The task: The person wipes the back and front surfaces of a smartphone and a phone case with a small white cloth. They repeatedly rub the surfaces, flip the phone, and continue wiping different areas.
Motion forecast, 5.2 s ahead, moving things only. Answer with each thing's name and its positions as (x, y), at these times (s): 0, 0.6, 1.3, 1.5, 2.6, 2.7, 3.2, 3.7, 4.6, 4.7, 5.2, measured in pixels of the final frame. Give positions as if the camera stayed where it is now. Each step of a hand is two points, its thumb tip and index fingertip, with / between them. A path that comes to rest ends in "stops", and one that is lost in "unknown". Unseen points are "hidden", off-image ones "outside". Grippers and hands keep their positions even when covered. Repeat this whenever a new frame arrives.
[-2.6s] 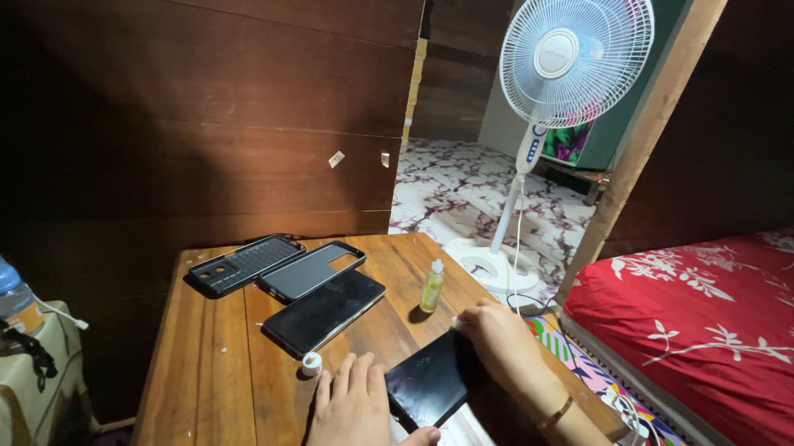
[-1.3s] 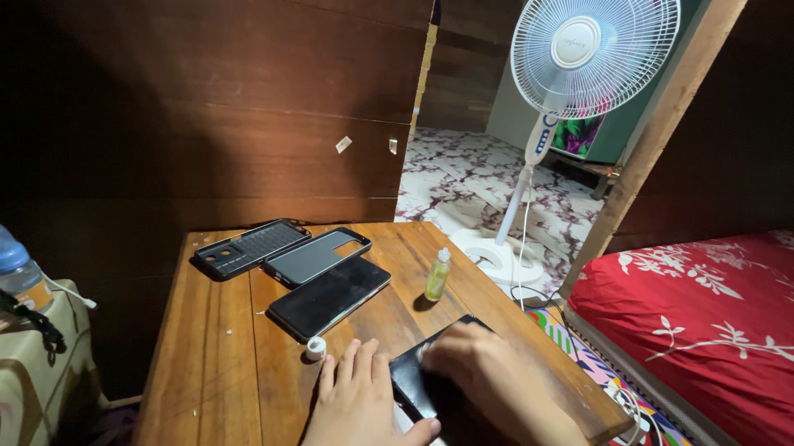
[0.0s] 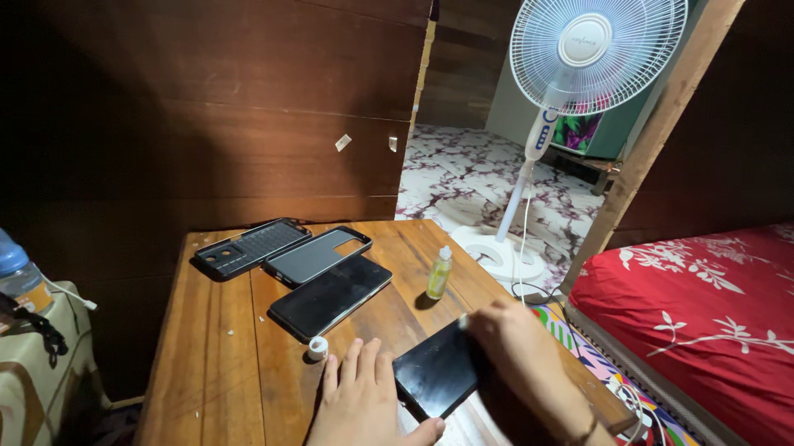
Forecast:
small white cloth: (464, 322) (453, 315) (437, 326) (433, 329) (460, 310) (457, 315) (444, 345) (430, 355) (430, 371) (430, 373) (430, 382)
right hand: (470, 332)/(478, 333) (457, 320)/(459, 317) (412, 380)/(409, 378) (446, 343)/(444, 345) (463, 320)/(467, 324) (461, 327)/(463, 327) (457, 361)/(451, 355) (447, 378)/(442, 371) (424, 359)/(425, 359) (414, 380)/(416, 378) (445, 402)/(435, 389)

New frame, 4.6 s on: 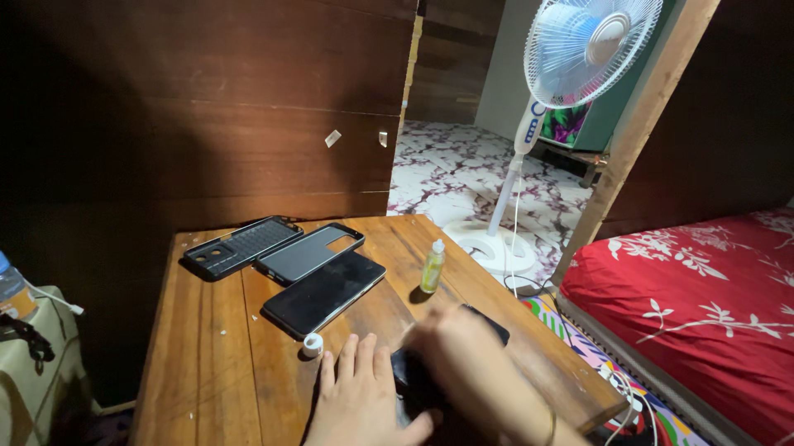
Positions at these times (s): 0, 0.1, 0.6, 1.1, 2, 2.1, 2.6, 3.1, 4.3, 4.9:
small white cloth: (428, 365) (428, 367) (429, 376) (437, 351) (443, 339) (471, 316) hidden hidden (431, 381) (457, 326)
left hand: (431, 419)/(378, 340) (430, 423)/(381, 341) (431, 421)/(378, 338) (427, 418)/(379, 339) (433, 414)/(378, 335) (432, 414)/(378, 336) (429, 416)/(376, 339) (433, 412)/(378, 339) (432, 418)/(397, 329) (438, 421)/(383, 344)
right hand: (422, 353)/(423, 353) (413, 374)/(414, 373) (444, 395)/(434, 382) (455, 380)/(444, 361) (456, 358)/(444, 350) (470, 327)/(463, 321) (450, 324)/(451, 324) (449, 342)/(448, 338) (450, 394)/(440, 379) (457, 331)/(448, 329)

